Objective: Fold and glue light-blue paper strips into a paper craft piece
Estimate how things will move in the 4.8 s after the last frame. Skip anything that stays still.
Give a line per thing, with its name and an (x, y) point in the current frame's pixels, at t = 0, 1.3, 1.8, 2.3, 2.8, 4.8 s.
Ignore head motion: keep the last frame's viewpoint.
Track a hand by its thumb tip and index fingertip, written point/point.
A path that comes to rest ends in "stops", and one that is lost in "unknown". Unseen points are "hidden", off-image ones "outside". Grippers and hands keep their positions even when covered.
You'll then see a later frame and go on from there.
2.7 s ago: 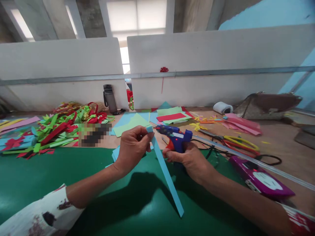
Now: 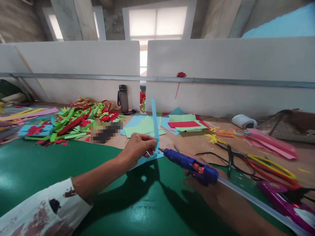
long light-blue paper strip: (156, 125) (157, 130) (186, 153) (200, 174) (189, 170) (151, 125)
blue hot glue gun: hidden hidden (243, 137) (237, 140) (217, 144) hidden
left hand: (159, 143)/(157, 147) (159, 141)/(156, 146) (188, 175)/(184, 182) (199, 191)/(196, 202) (189, 172)/(182, 181) (158, 136)/(153, 141)

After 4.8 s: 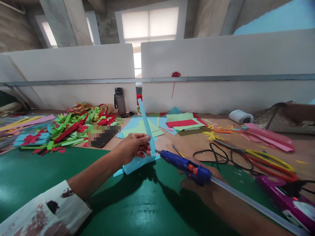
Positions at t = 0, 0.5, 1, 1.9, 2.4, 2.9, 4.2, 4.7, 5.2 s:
long light-blue paper strip: (147, 127) (147, 130) (149, 131) (150, 132) (151, 133) (147, 129) (149, 126) (143, 118) (148, 125)
blue hot glue gun: hidden hidden (186, 169) (186, 172) (186, 170) (184, 172) (184, 173) (190, 149) (191, 152)
left hand: (154, 137)/(150, 142) (152, 140)/(150, 144) (155, 140)/(150, 145) (154, 141)/(152, 145) (157, 141)/(152, 146) (156, 142)/(149, 144) (155, 144)/(151, 149) (151, 136)/(147, 142) (157, 143)/(152, 148)

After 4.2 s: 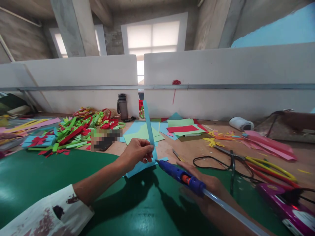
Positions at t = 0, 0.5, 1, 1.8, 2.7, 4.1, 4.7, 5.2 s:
long light-blue paper strip: (150, 131) (144, 123) (149, 129) (171, 149) (182, 143) (216, 144) (209, 146) (222, 147)
blue hot glue gun: (182, 176) (188, 154) (190, 157) (191, 150) stops
folded light-blue paper pouch: (139, 167) (139, 167) (139, 167) (139, 167) (139, 167) (139, 167) (139, 163) (150, 158)
left hand: (155, 148)/(151, 153) (151, 141)/(148, 146) (157, 147)/(152, 152) (171, 172)/(163, 173) (167, 173)/(163, 176) (153, 146)/(148, 153) (148, 154)/(142, 150) (156, 152)/(151, 152)
right hand: (182, 184)/(175, 162) (196, 156)/(186, 139) (198, 163)/(194, 146) (168, 157)/(174, 165) (170, 168)/(169, 173) (180, 153)/(183, 164) (177, 156)/(178, 165) (180, 153)/(179, 162)

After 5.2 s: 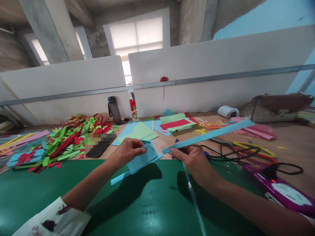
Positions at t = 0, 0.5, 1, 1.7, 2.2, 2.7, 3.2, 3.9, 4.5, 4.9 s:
long light-blue paper strip: (207, 137) (239, 146) (236, 145) (237, 144) (240, 146) (241, 169) (240, 173) (242, 172) (243, 168) (244, 170)
folded light-blue paper pouch: (142, 157) (156, 164) (157, 164) (159, 164) stops
left hand: (149, 151)/(144, 151) (154, 164)/(150, 165) (158, 168)/(161, 160) (160, 170)/(165, 165) (161, 168)/(164, 171) (162, 169)/(164, 172) (158, 168)/(161, 155) (157, 167)/(162, 166) stops
right hand: (170, 149)/(171, 156) (174, 154)/(172, 156) (173, 155)/(172, 159) (172, 157)/(174, 164) (173, 157)/(176, 164) (172, 157)/(173, 165) (174, 154)/(173, 161) (174, 156)/(176, 164) (176, 154)/(176, 164) (171, 157)/(173, 164)

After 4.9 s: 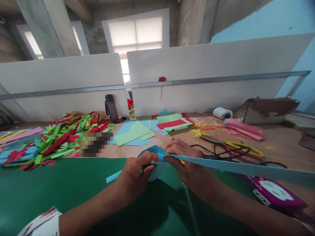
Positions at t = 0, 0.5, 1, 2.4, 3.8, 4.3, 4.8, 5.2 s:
long light-blue paper strip: (234, 167) (233, 169) (236, 155) (233, 145) (230, 175) (170, 195) (164, 193) (167, 193)
folded light-blue paper pouch: (156, 163) (155, 163) (155, 164) (157, 164) (155, 168) (155, 171) stops
left hand: (154, 165)/(157, 166) (158, 166)/(157, 168) (160, 165)/(162, 169) (162, 158)/(161, 164) (161, 156)/(160, 167) (161, 155)/(160, 166) (159, 151)/(163, 161) (156, 151)/(163, 159)
right hand: (167, 155)/(168, 162) (165, 156)/(167, 163) (166, 154)/(165, 160) (167, 150)/(166, 158) (165, 152)/(161, 158) (164, 155)/(157, 156) (165, 158)/(156, 156) (164, 159)/(157, 153)

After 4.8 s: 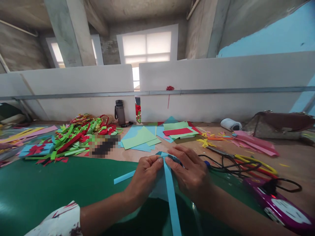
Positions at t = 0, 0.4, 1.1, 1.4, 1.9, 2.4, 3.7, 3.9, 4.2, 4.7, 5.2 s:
long light-blue paper strip: (172, 198) (175, 198) (167, 198) (164, 199) (159, 200) (167, 207) (161, 192) (162, 188) (164, 189) (164, 184) (162, 173)
folded light-blue paper pouch: (163, 176) (164, 176) (163, 169) (162, 168) (161, 165) (162, 166) (161, 164) (159, 155) (157, 155) (156, 152) (154, 149)
left hand: (168, 157)/(170, 167) (165, 156)/(171, 165) (164, 155)/(164, 162) (166, 156)/(164, 158) (165, 156)/(163, 160) (162, 155)/(160, 162) (159, 147)/(158, 149) (156, 144)/(152, 142) (152, 142)/(149, 140) (154, 145)/(152, 142) (154, 147)/(153, 144)
right hand: (173, 165)/(164, 161) (172, 165)/(165, 159) (173, 171)/(161, 162) (173, 174)/(161, 164) (174, 174)/(160, 166) (173, 172)/(161, 164) (172, 167)/(164, 158) (175, 157)/(174, 157) (168, 163)/(169, 169) (168, 165)/(163, 158) (166, 166)/(168, 188)

